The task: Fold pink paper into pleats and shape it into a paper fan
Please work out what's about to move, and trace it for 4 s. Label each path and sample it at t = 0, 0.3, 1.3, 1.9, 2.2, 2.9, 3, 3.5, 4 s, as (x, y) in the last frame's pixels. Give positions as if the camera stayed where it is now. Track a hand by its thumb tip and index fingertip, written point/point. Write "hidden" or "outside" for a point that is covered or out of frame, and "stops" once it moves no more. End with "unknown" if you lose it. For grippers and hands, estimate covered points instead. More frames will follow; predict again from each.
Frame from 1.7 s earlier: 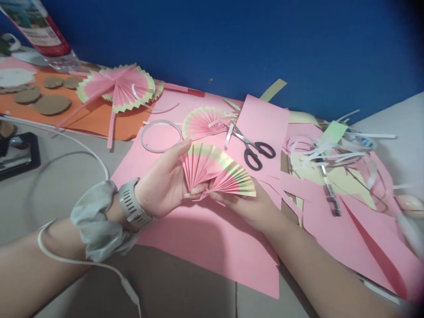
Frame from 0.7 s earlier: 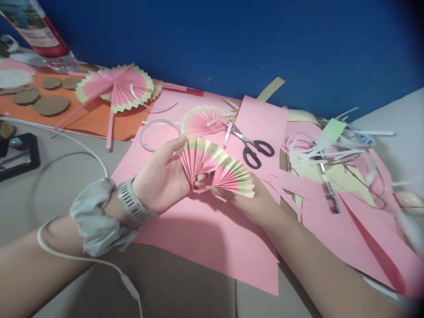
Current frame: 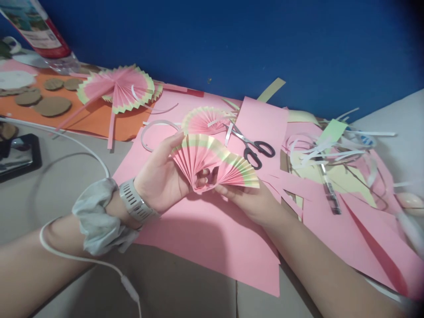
pink pleated paper fan with yellow-green edge: (217, 162) (217, 159) (217, 156) (218, 156) (221, 157) (228, 163) (228, 161) (219, 151) (222, 157)
left hand: (187, 133)/(210, 144) (184, 130)/(210, 139) (177, 124)/(213, 127) (177, 124)/(216, 125) (183, 120)/(218, 134) (216, 163)/(206, 169) (217, 162)/(207, 167) (216, 158)/(207, 161) (219, 167)/(210, 165)
right hand: (213, 188)/(207, 175) (213, 187)/(208, 180) (215, 181)/(208, 162) (217, 180)/(210, 165) (217, 178)/(210, 170) unknown

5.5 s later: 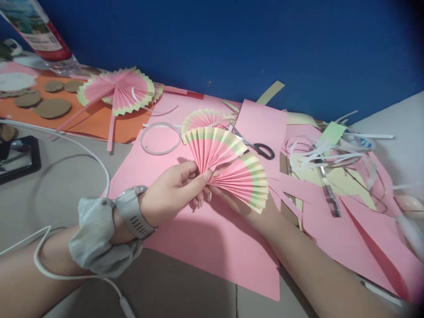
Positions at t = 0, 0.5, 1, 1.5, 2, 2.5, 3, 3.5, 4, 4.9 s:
pink pleated paper fan with yellow-green edge: (225, 168) (226, 179) (218, 181) (209, 172) (199, 170) (195, 167) (192, 169) (191, 172) (191, 176) (207, 169)
left hand: (217, 170)/(206, 187) (219, 174)/(213, 187) (211, 176)/(204, 188) (205, 170)/(200, 178) (189, 161)/(191, 164) (193, 157)/(189, 160) (197, 162)/(196, 160) (193, 162)/(199, 166) (191, 143)/(200, 155) (209, 174)/(211, 187)
right hand: (218, 185)/(211, 169) (211, 192)/(211, 177) (217, 193)/(217, 168) (215, 204)/(231, 154) (216, 199)/(223, 171) (207, 207)/(240, 141) (211, 203)/(220, 182) (218, 209)/(217, 208) (222, 210)/(217, 211) (238, 192)/(242, 189)

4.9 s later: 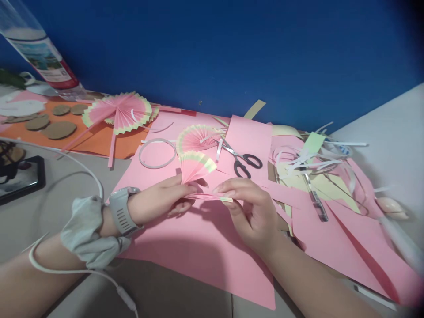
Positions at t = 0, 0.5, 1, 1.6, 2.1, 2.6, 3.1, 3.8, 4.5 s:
pink pleated paper fan with yellow-green edge: (198, 181) (191, 193) (184, 192) (182, 200) (179, 202) (184, 208) (183, 202) (195, 202) (195, 199)
left hand: (200, 185)/(204, 198) (200, 175)/(195, 192) (191, 160)/(186, 168) (177, 149)/(172, 174) (174, 154)/(178, 156) (183, 158)/(191, 173) (184, 156)/(185, 164) (199, 177)/(198, 201) (206, 184)/(195, 205)
right hand: (226, 201)/(227, 198) (218, 209)/(214, 209) (214, 208)/(212, 208) (208, 211)/(203, 211) (205, 215)/(199, 216) (207, 215)/(201, 215) (212, 212)/(207, 210) (211, 205)/(209, 205) (214, 200)/(209, 193)

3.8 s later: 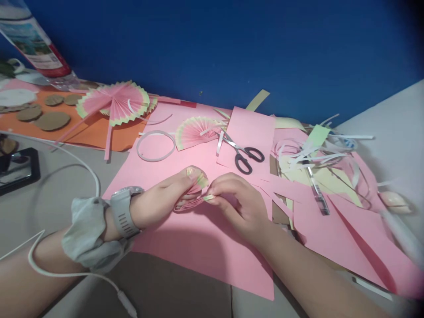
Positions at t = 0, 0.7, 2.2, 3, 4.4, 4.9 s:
pink pleated paper fan with yellow-green edge: (194, 195) (194, 192) (195, 190) (192, 199) (197, 181) (201, 188)
left hand: (199, 169)/(197, 194) (206, 177)/(195, 198) (207, 179)/(197, 198) (197, 163)/(186, 183) (202, 169)/(198, 186) (206, 177)/(212, 193)
right hand: (211, 198)/(209, 198) (214, 193)/(209, 186) (212, 191)/(212, 184) (209, 208)/(214, 202) (219, 182)/(218, 176) (219, 183)/(218, 180)

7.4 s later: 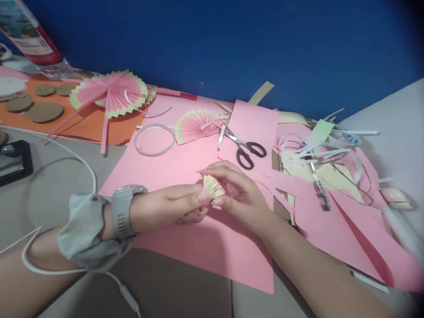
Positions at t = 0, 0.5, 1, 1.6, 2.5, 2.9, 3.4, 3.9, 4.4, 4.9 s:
pink pleated paper fan with yellow-green edge: (210, 189) (213, 189) (207, 187) (212, 184) (213, 186) (213, 186) (213, 176) (212, 174) (212, 171) (215, 170)
left hand: (213, 189)/(199, 214) (215, 185)/(211, 207) (215, 192)/(217, 182) (208, 189)/(217, 187) (205, 190)/(213, 185) (210, 193)/(217, 187) (205, 182)/(206, 180) (205, 181)/(205, 187) (203, 174)/(199, 178) (201, 176)/(192, 187)
right hand: (210, 199)/(202, 170) (215, 189)/(211, 182) (219, 179)/(219, 178) (215, 186)/(214, 175) (214, 197)/(220, 187) (224, 189)/(225, 184) (237, 170)/(234, 172) (239, 165)/(236, 169) (238, 167)/(237, 170) (236, 162)/(237, 168)

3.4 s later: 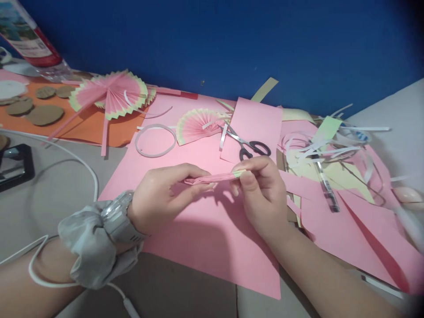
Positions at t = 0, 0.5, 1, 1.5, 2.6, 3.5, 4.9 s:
pink pleated paper fan with yellow-green edge: (215, 178) (215, 176) (215, 172) (218, 172) (216, 173) (232, 174) (243, 177)
left hand: (208, 184)/(208, 181) (207, 183)/(208, 189) (206, 176)/(201, 180) (203, 178)/(194, 189) (202, 179)/(189, 188) (209, 188)/(198, 197) (214, 194)/(208, 190)
right hand: (241, 172)/(237, 174) (243, 166)/(240, 171) (242, 169)/(241, 172) (239, 163)/(240, 169) (239, 165)/(241, 170) (230, 175)/(224, 177) (215, 186)/(210, 188)

